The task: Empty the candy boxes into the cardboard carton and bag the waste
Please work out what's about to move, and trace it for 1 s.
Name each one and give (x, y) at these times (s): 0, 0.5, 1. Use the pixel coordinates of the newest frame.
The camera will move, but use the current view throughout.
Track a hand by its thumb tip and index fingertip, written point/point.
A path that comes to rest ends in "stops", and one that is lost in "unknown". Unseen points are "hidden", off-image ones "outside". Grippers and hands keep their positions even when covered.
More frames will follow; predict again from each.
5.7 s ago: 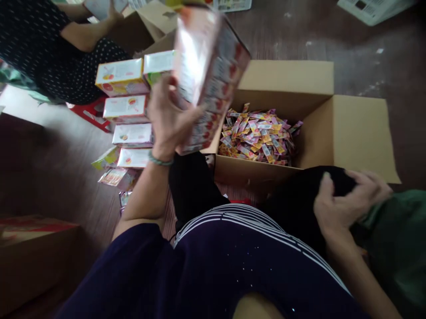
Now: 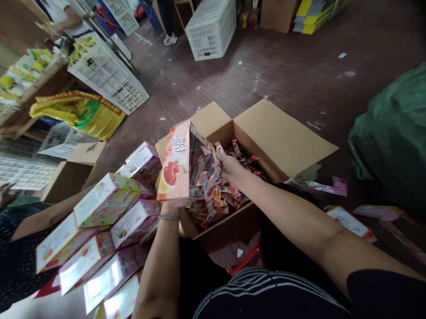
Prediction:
red pomegranate candy box: (186, 163) (178, 160) (192, 175)

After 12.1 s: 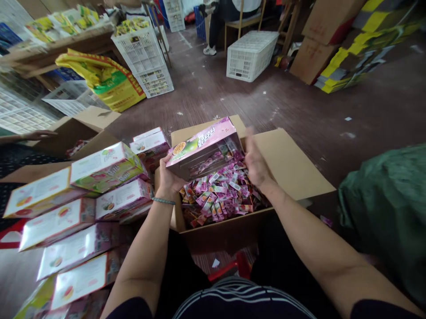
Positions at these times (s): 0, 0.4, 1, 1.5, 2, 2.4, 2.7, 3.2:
purple passion fruit candy box: (205, 149) (206, 150) (220, 155) (223, 157) (216, 155) (213, 157) (184, 140) (142, 124)
left hand: (170, 154)/(184, 150) (173, 157)/(186, 154) (194, 166)/(212, 173) (193, 166)/(211, 173) (182, 164)/(200, 168) (174, 162)/(193, 166) (140, 160)/(161, 150) (107, 166)/(131, 150)
right hand: (250, 152)/(246, 124) (257, 140)/(241, 137) (231, 152)/(226, 142) (238, 140)/(234, 145) (240, 136)/(233, 132) (235, 140)/(235, 139) (221, 153)/(227, 153) (197, 195)/(205, 185)

